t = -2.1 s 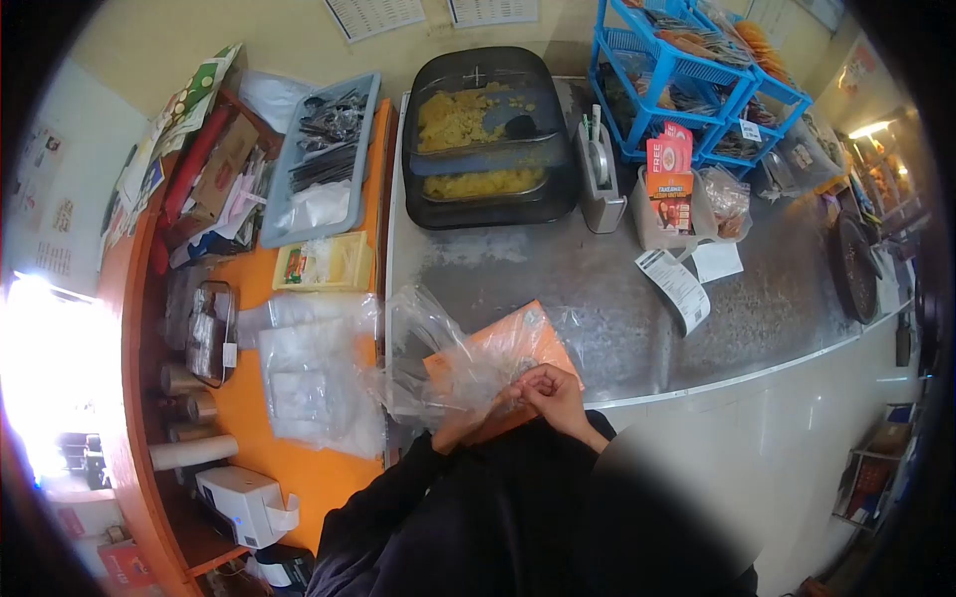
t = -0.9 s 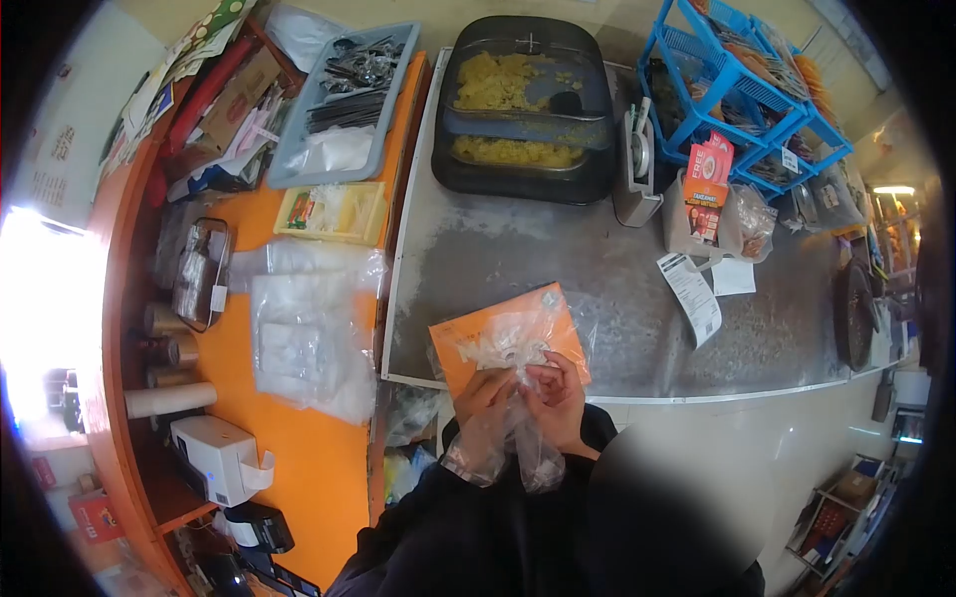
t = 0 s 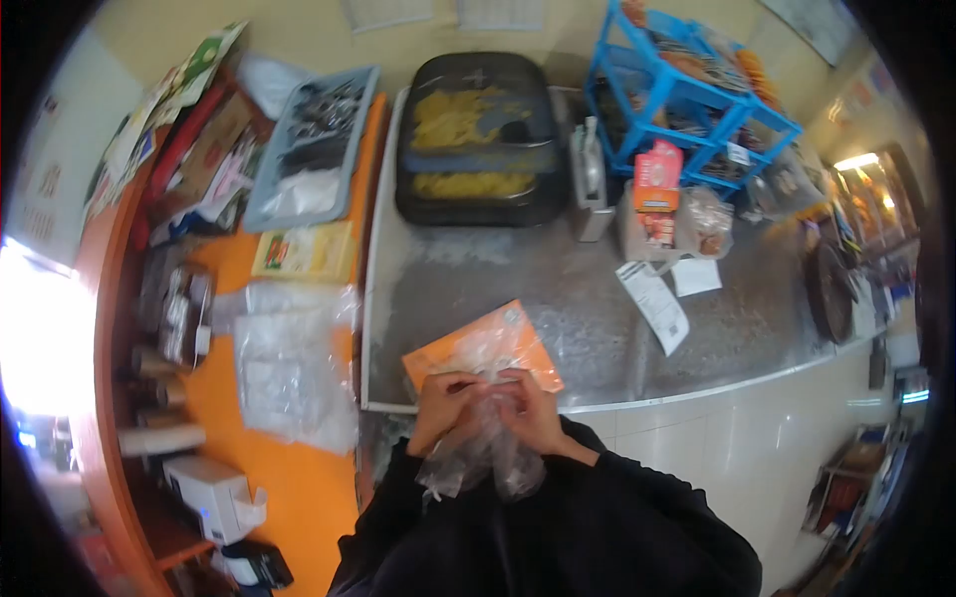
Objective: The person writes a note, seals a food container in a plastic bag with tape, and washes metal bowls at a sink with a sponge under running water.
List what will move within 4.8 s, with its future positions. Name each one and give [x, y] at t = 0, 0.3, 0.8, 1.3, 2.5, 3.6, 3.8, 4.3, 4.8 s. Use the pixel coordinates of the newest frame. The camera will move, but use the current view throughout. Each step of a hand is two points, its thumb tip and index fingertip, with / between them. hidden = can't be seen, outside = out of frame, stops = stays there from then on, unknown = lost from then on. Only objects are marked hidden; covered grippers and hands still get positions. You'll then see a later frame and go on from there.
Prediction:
orange food box in clear plastic bag: [482, 360] [490, 351] [496, 344] [496, 345] [472, 334] stops
long printed receipt with QR code: [654, 306] [654, 306] [654, 306] [627, 292] [616, 319] stops
small white paper note slip: hidden hidden hidden hidden hidden outside [237, 595] [236, 578] [229, 576]
left hand: [481, 386]/[483, 382] [473, 357]/[475, 364] [462, 349]/[468, 348] [508, 343]/[501, 318] [525, 570]/[517, 564] outside [246, 595]/[234, 593] [254, 576]/[230, 577] [241, 578]/[225, 575]
right hand: [502, 405]/[504, 373] [506, 396]/[488, 372] [595, 333]/[595, 317] [630, 334]/[625, 312] [484, 571]/[446, 590] [309, 588]/[302, 591] outside/[256, 593] [283, 591]/[243, 574] [276, 588]/[237, 570]

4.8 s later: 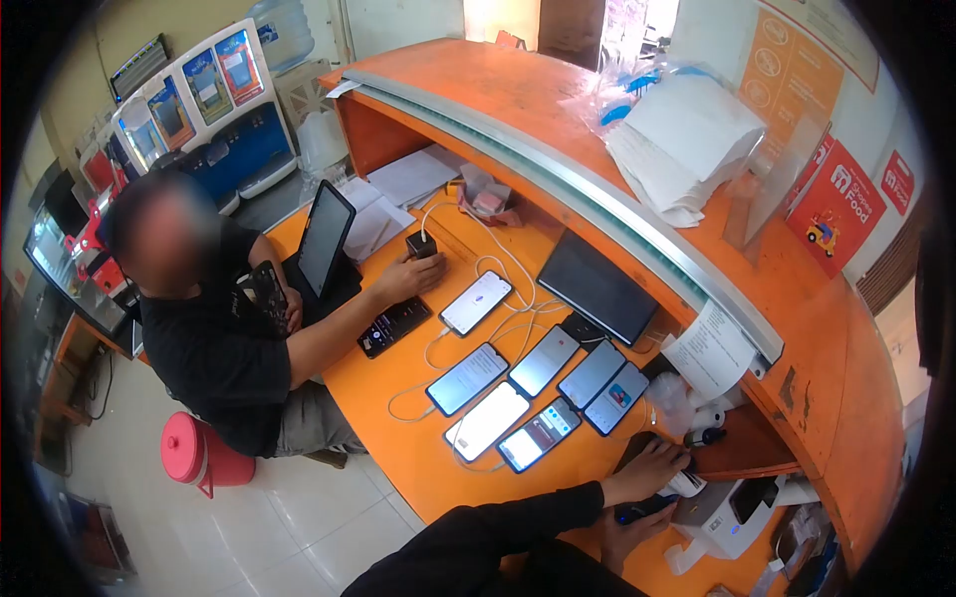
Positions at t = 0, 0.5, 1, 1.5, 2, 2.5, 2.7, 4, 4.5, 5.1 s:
small white paper note slip: [686, 482] [687, 500] [676, 539] [628, 559] [603, 596] outside hidden hidden hidden hidden
left hand: [664, 479]/[684, 456] [671, 504]/[689, 489] [652, 536]/[668, 520] [608, 563]/[614, 557] [616, 566]/[620, 560] outside unknown
right hand: [615, 503]/[678, 502] [608, 503]/[673, 500] [604, 506]/[667, 501] [607, 513]/[664, 505] outside/[604, 593] outside unknown

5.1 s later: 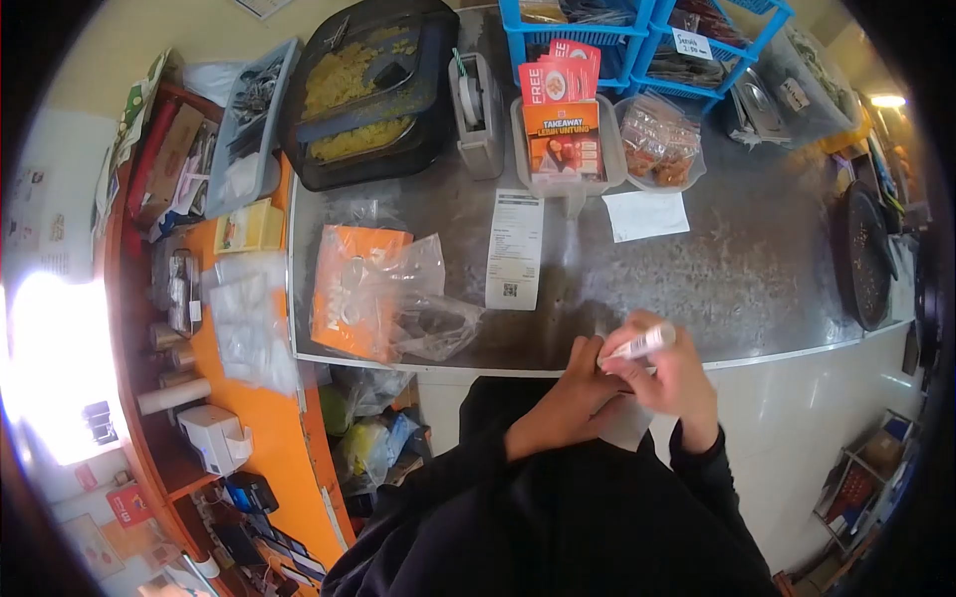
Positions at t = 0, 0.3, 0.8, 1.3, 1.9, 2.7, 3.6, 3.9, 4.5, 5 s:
small white paper note slip: [624, 422] [631, 430] [587, 321] [578, 295] [581, 291] stops
white marker pen: [639, 345] [672, 292] [635, 311] [618, 298] [624, 291] [597, 297] [604, 294] [613, 292] stops
left hand: [619, 402]/[627, 385] [625, 397]/[624, 390] [571, 310]/[568, 300] [560, 303]/[564, 289] [586, 326]/[583, 307] [568, 324]/[555, 288] stops
right hand: [607, 365]/[612, 357] [659, 317]/[652, 316] [617, 312]/[629, 298] [605, 299]/[613, 289] [617, 278]/[610, 263] [570, 294]/[575, 287] [575, 292]/[579, 284] [580, 291]/[585, 285] stops

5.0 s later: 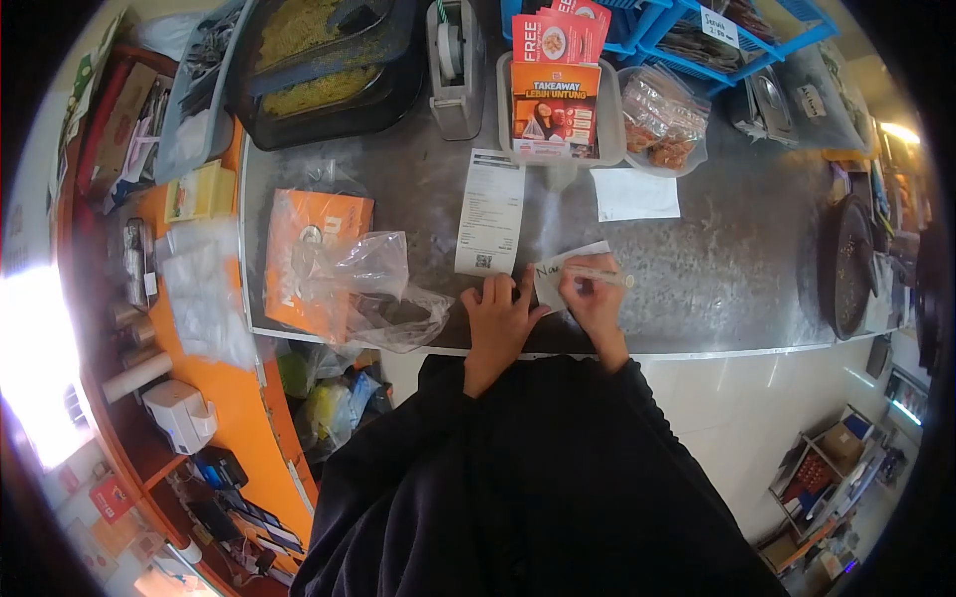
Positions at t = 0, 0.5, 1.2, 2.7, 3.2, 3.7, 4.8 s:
white marker pen: [595, 275] [601, 274] [614, 273] [616, 271] [626, 270] [622, 269] [639, 267]
right hand: [565, 273]/[570, 268] [569, 271]/[574, 267] [580, 267]/[586, 261] [583, 263]/[588, 262] [590, 261]/[595, 260] [593, 263]/[596, 262] [608, 255]/[609, 255]

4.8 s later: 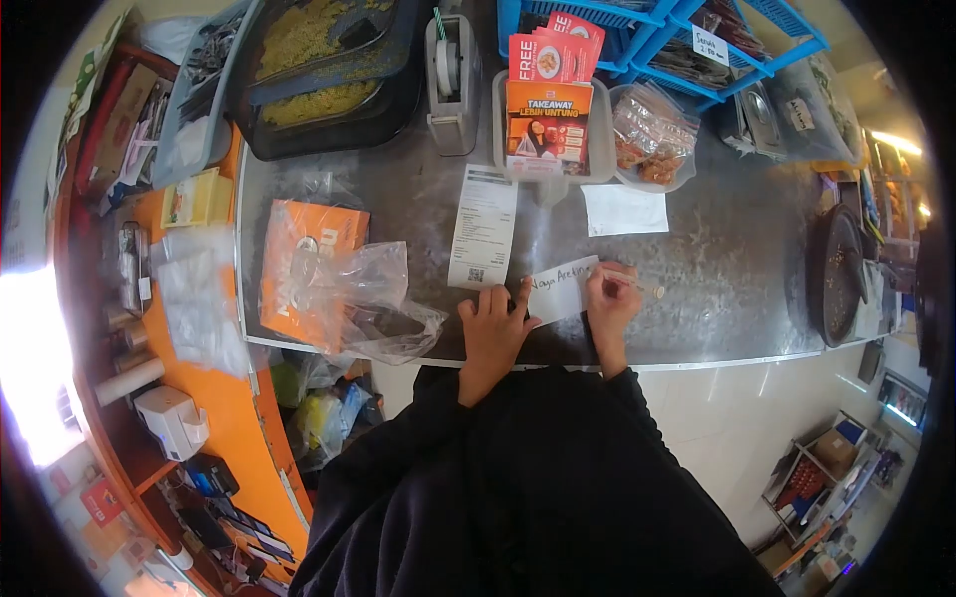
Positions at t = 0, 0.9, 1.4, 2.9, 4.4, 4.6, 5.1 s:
white marker pen: [627, 281] [605, 311] [586, 314] [589, 312] [618, 306] [631, 299] [632, 301]
right hand: [597, 269]/[598, 269] [571, 302]/[575, 301] [557, 307]/[562, 303] [560, 303]/[564, 298] [578, 300]/[582, 300] [600, 290]/[600, 283] [606, 303]/[593, 298]

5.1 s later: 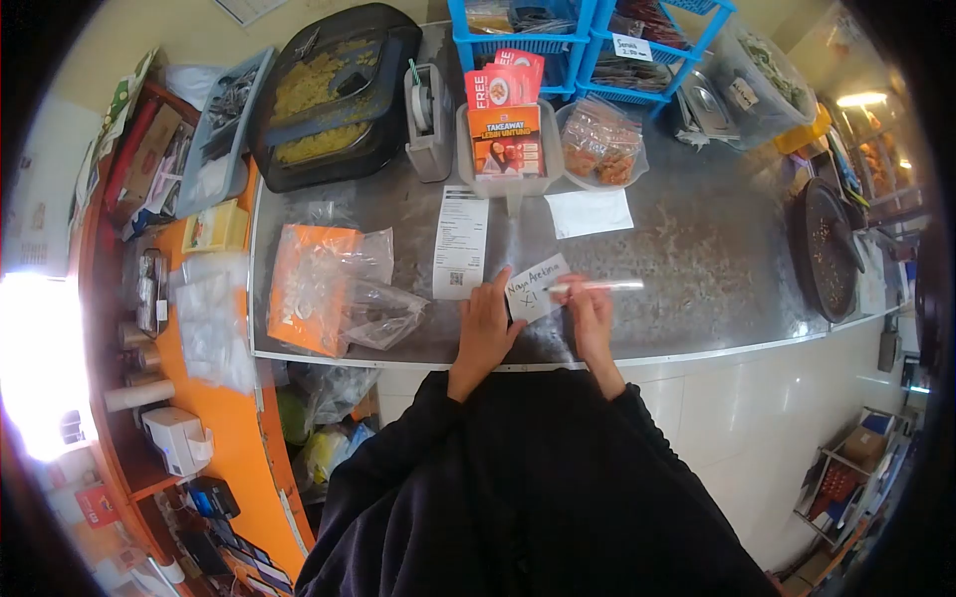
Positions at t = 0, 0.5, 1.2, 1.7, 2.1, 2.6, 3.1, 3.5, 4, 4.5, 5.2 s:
small white paper note slip: [538, 288] [547, 282] [547, 282] [537, 292] [294, 328] [222, 265] [196, 269] [192, 280] [183, 295] [269, 288] [302, 309]
white marker pen: [597, 285] [574, 296] [569, 299] [564, 172] [423, 54] [422, 65] stops
strip of clear tape: hidden hidden hidden hidden hidden hidden [422, 149] [437, 159] [148, 259] [279, 239] hidden
left hand: [523, 323]/[506, 271] [532, 320]/[513, 271] [543, 311]/[520, 265] [502, 289]/[494, 272] [265, 308]/[257, 306] [217, 267]/[196, 247] [194, 272]/[174, 255] [194, 280]/[170, 255] [210, 290]/[177, 244] [261, 311]/[245, 290] [308, 338]/[287, 332]
right hand: [572, 288]/[560, 286] [542, 303]/[535, 299] [542, 309]/[539, 302] [529, 172]/[529, 160] [417, 63]/[427, 49] [415, 131]/[437, 118] [426, 157]/[432, 162] [433, 165]/[444, 167] [155, 278]/[155, 258] [279, 244]/[279, 235] [402, 125]/[418, 107]

